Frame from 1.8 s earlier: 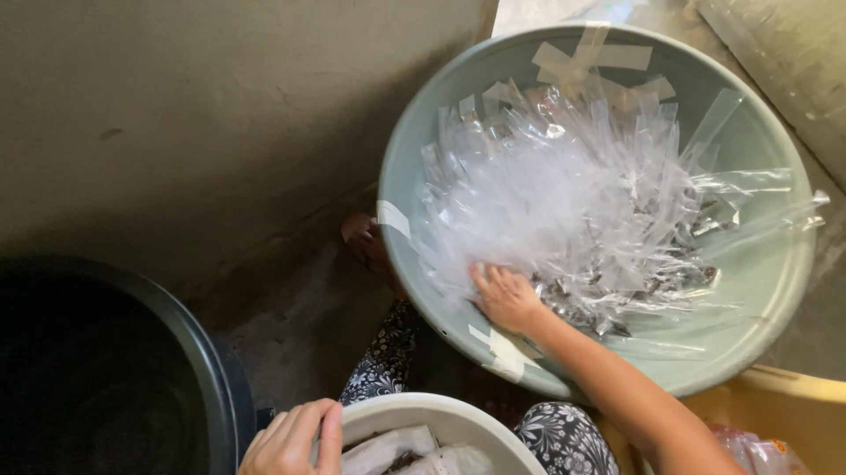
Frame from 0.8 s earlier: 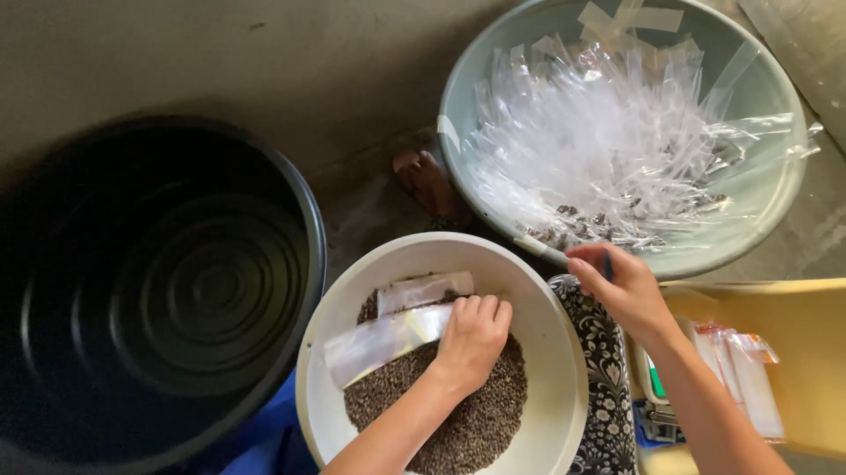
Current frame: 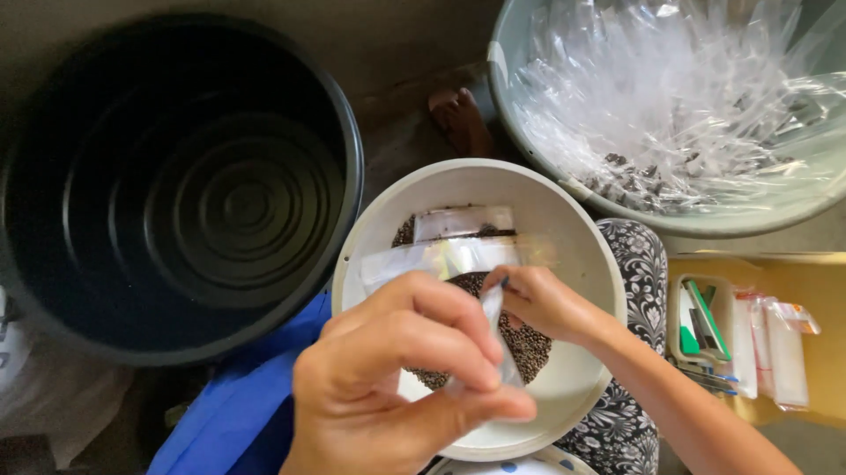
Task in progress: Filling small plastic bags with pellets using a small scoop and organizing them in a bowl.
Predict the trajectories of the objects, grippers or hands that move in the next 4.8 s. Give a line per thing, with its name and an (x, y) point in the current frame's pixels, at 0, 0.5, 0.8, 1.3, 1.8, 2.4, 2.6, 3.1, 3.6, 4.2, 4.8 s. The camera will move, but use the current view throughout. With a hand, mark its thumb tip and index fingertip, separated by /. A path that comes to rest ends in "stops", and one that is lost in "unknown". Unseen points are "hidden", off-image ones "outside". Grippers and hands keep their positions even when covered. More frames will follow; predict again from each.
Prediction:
small blue scoop: (504, 284) (548, 311) (585, 291) (652, 253) (545, 296) (574, 292) (552, 315) (510, 325) (469, 334) (550, 305) hidden
small clear plastic bag: (490, 336) (460, 358) (513, 285) (560, 261) (525, 281) (522, 297) (512, 279) (667, 165) hidden hidden hidden
small clear plastic bag: hidden hidden hidden hidden hidden hidden hidden hidden (515, 314) (466, 360) (514, 331)
left hand: (527, 415)/(487, 385) (541, 374)/(516, 340) (535, 301)/(512, 265) (514, 295)/(521, 301) (526, 312)/(534, 306) (522, 318)/(525, 302) (482, 245)/(493, 245) (546, 262)/(547, 270) (579, 348)/(574, 333) (530, 377)/(513, 350) (571, 370)/(526, 263)
right hand: (503, 301)/(485, 300) (550, 287)/(544, 310) (511, 324)/(499, 296) (609, 256)/(605, 247) (534, 272)/(528, 289) (546, 296)/(541, 301) (529, 312)/(523, 315) (658, 175)/(682, 167) (487, 323)/(468, 289) (550, 283)/(541, 307) (516, 350)/(506, 340)

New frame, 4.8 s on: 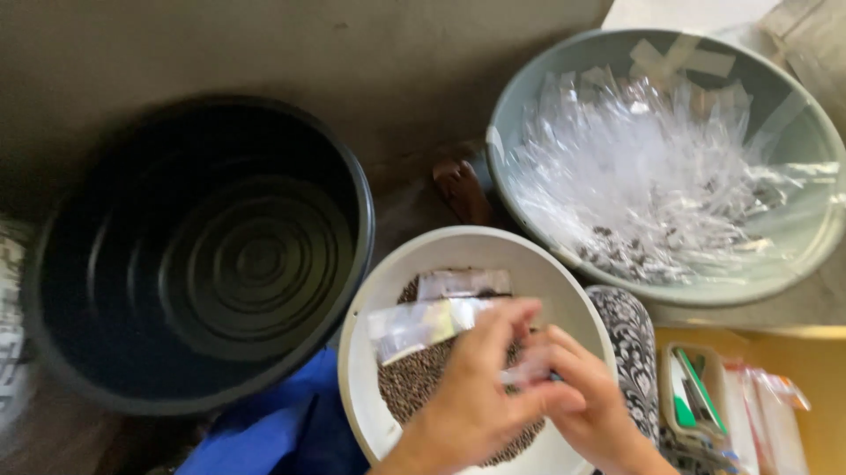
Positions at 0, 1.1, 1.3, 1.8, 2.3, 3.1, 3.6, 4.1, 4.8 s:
small blue scoop: hidden (575, 364) (582, 362) (557, 386) (679, 253) (500, 350) (578, 352) (571, 323) (663, 286)
small clear plastic bag: (525, 369) (535, 380) (541, 368) (512, 334) (650, 225) hidden hidden hidden hidden
small clear plastic bag: hidden hidden hidden hidden hidden (471, 374) (518, 373) (542, 312) (566, 302)
stack of flat empty plastic bags: (436, 323) (436, 323) (436, 323) (436, 323) (439, 324) (457, 338) stops
left hand: (578, 401)/(535, 307) (528, 383)/(530, 349) (532, 390)/(534, 367) (491, 303)/(496, 307) (542, 313)/(544, 317) (512, 395)/(462, 369) (565, 388)/(551, 357) (578, 340)/(545, 271) (531, 324)/(532, 337)
right hand: (526, 389)/(515, 382) (556, 371)/(546, 379) (549, 368)/(543, 363) (530, 375)/(525, 377) (654, 249)/(672, 237) (490, 366)/(489, 373) (580, 349)/(571, 344) (550, 349)/(541, 329) (631, 291)/(634, 280)

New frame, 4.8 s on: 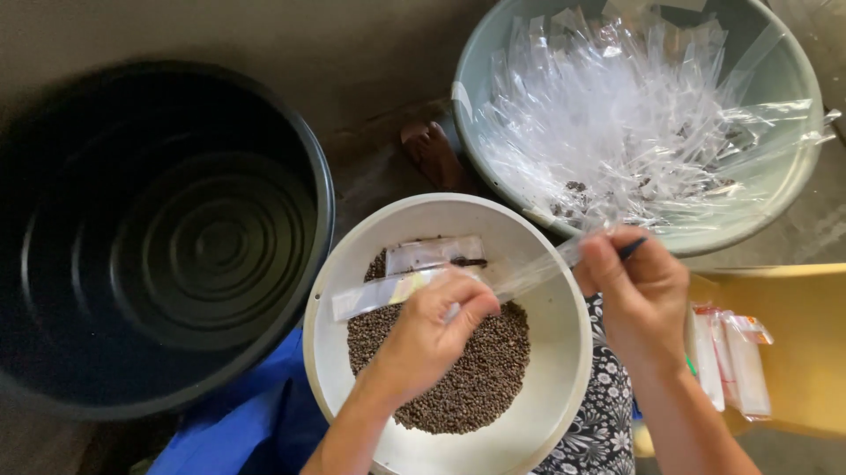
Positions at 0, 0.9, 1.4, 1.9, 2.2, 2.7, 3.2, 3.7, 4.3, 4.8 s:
small blue scoop: (628, 249) (543, 317) (517, 361) (663, 192) (632, 228) (567, 307) (465, 301) (502, 320) (519, 342) (510, 398)
small clear plastic bag: (529, 274) (507, 320) (432, 288) (618, 168) hidden hidden hidden hidden hidden hidden
small clear plastic bag: hidden hidden hidden hidden hidden (415, 313) (441, 375) (442, 389) (488, 333) (462, 341)
stack of flat empty plastic bags: (409, 329) (409, 329) (409, 329) (458, 318) (412, 301) (388, 344) stops
left hand: (493, 301)/(496, 314) (503, 345)/(494, 332) (379, 230)/(385, 230) (414, 348)/(422, 341) (457, 277)/(462, 287) (493, 294)/(498, 288) (463, 416)/(426, 401) (474, 397)/(461, 385) (537, 380)/(500, 284) (468, 312)/(472, 286)
right hand: (595, 258)/(598, 245) (523, 320)/(512, 316) (488, 352)/(487, 361) (634, 180)/(643, 187) (595, 192)/(614, 173) (583, 267)/(539, 284) (465, 335)/(451, 321) (505, 295)/(494, 319) (480, 358)/(481, 350) (475, 395)/(468, 401)

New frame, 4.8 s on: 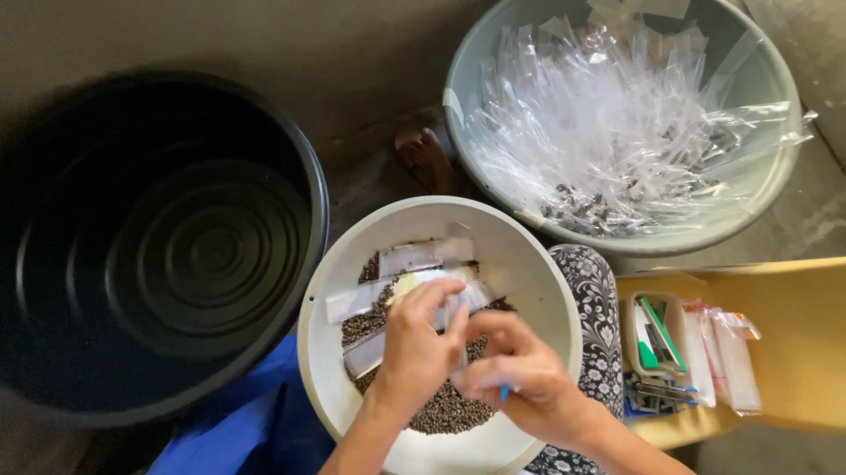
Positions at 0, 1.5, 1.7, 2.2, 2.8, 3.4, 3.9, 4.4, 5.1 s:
small blue scoop: (504, 391) hidden (622, 216) (581, 282) (404, 368) (452, 319) (500, 326) hidden hidden
small clear plastic bag: (456, 338) (601, 185) hidden hidden hidden hidden hidden hidden hidden
small clear plastic bag: hidden hidden hidden hidden (395, 345) (378, 359) (447, 379) (480, 324) (462, 307)
stack of flat empty plastic bags: (377, 346) (377, 346) (377, 346) (400, 337) (412, 332) stops
left hand: (462, 310)/(464, 285) (497, 283)/(504, 284) (493, 284)/(504, 282) (496, 308)/(502, 304) (448, 358)/(438, 346) (407, 421)/(352, 415) (489, 389)/(470, 364) (482, 330)/(462, 322) (425, 285)/(428, 277)
right hand: (470, 389)/(463, 394) (604, 202)/(611, 198) (608, 209)/(575, 224) (594, 261)/(569, 270) (459, 357)/(434, 327) (454, 334)/(444, 337) (501, 313)/(497, 331) (467, 339)/(450, 313) (508, 341)/(497, 332)

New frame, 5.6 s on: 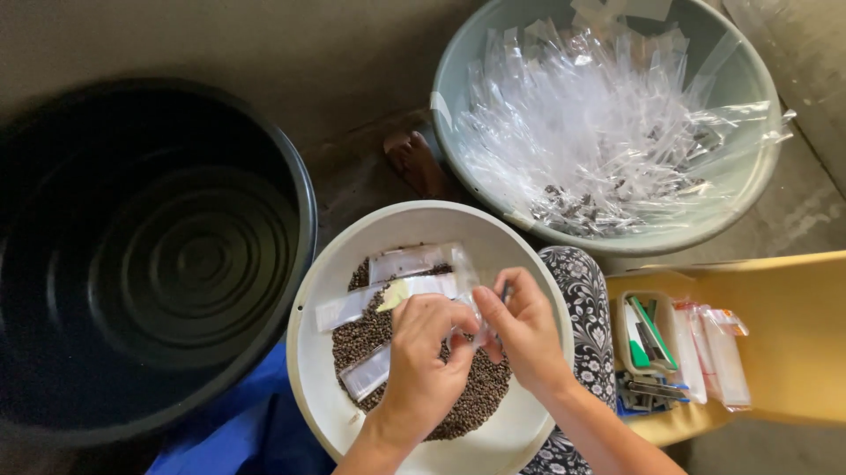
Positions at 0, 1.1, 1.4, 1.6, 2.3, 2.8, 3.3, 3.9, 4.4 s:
small blue scoop: (504, 298) (620, 248) (648, 235) (640, 185) (502, 310) (479, 315) (459, 319) (496, 334) (539, 351)
small clear plastic bag: (469, 301) (501, 241) (585, 204) (602, 168) hidden hidden hidden hidden hidden
small clear plastic bag: hidden hidden hidden hidden (437, 297) (423, 327) (403, 370) (437, 304) (457, 309)
stack of flat empty plastic bags: (383, 365) (435, 323) (427, 293) (420, 288) (385, 303) stops
left hand: (462, 336)/(476, 328) (429, 333)/(403, 279) (370, 318)/(395, 302) (408, 280)/(427, 276) (464, 295)/(470, 290) (426, 343)/(429, 332) (424, 381)/(393, 378) (452, 331)/(417, 311) (423, 283)/(428, 274)
right hand: (483, 297)/(495, 294) (553, 286)/(546, 280) (620, 228)/(616, 225) (623, 175)/(626, 177) (510, 283)/(490, 258) (431, 353)/(417, 338) (459, 297)/(457, 318) (457, 352)/(443, 323) (502, 353)/(493, 352)

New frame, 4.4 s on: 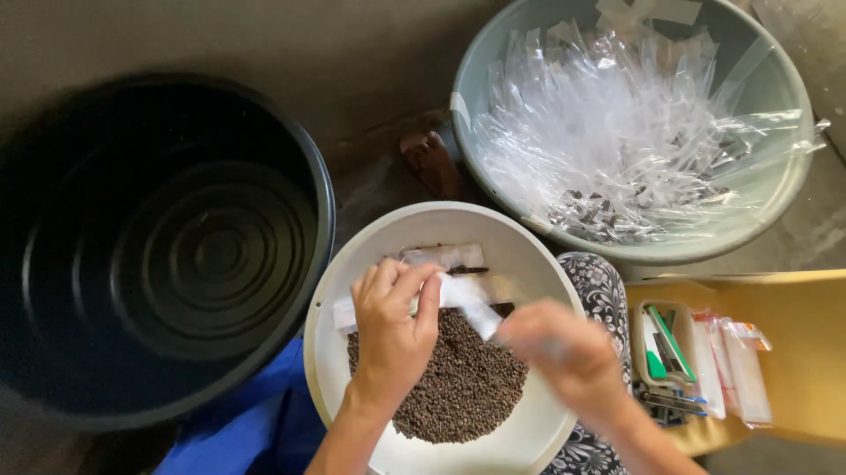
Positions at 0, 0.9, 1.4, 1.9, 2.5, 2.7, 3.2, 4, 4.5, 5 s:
small blue scoop: (555, 350) (519, 301) (522, 324) (599, 265) (497, 311) (463, 303) (510, 320) (606, 264) (558, 285) (520, 301)
small clear plastic bag: (473, 306) (488, 302) (484, 355) (518, 208) hidden hidden hidden hidden hidden hidden
small clear plastic bag: hidden hidden hidden hidden (461, 293) (462, 351) (447, 378) (518, 289) (457, 360) (488, 303)
left hand: (439, 279)/(444, 270) (481, 320)/(491, 321) (470, 338)/(475, 330) (471, 219)/(452, 197) (498, 288)/(501, 286) (482, 385)/(451, 366) (486, 396)/(470, 384) (472, 323)/(481, 340) (457, 293)/(457, 284) (474, 319)/(478, 315)
right hand: (517, 351)/(508, 349) (498, 302)/(511, 298) (504, 334)/(500, 353) (577, 257)/(570, 263) (501, 293)/(486, 255) (460, 340)/(442, 324) (508, 292)/(499, 318) (574, 271)/(574, 262) (484, 399)/(452, 392) (492, 301)/(508, 292)

